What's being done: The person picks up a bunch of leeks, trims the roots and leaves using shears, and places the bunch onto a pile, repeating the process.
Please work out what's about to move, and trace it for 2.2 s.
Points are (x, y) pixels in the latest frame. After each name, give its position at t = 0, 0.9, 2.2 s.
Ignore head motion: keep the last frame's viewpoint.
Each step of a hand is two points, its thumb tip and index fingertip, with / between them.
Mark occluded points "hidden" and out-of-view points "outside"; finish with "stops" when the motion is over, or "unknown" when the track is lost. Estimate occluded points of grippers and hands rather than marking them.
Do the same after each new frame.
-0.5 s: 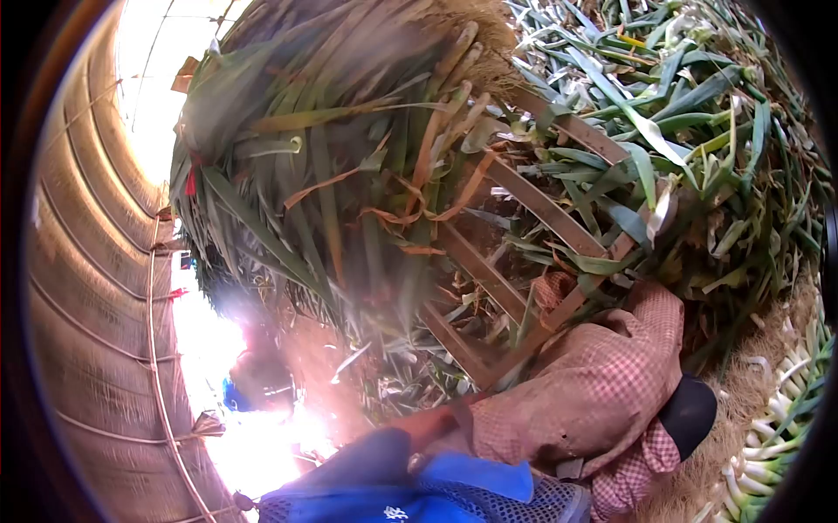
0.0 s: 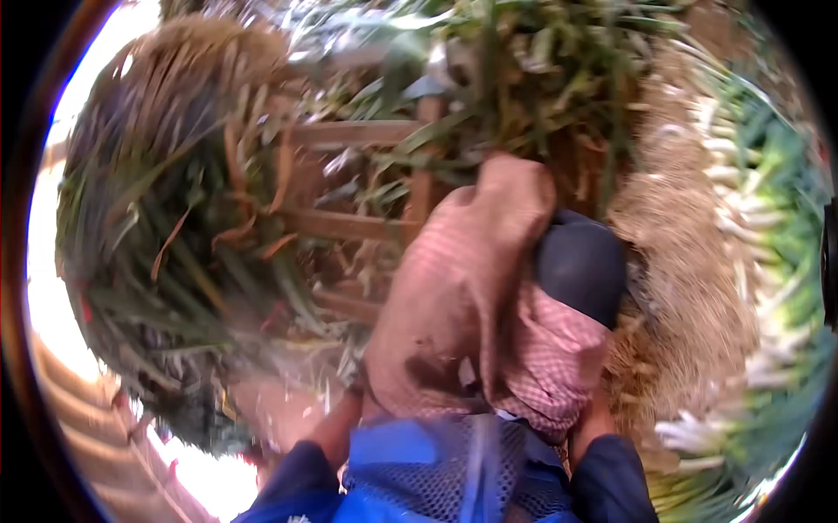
right hand: (538, 324)/(540, 312) (499, 358)/(497, 352) (526, 349)/(532, 332)

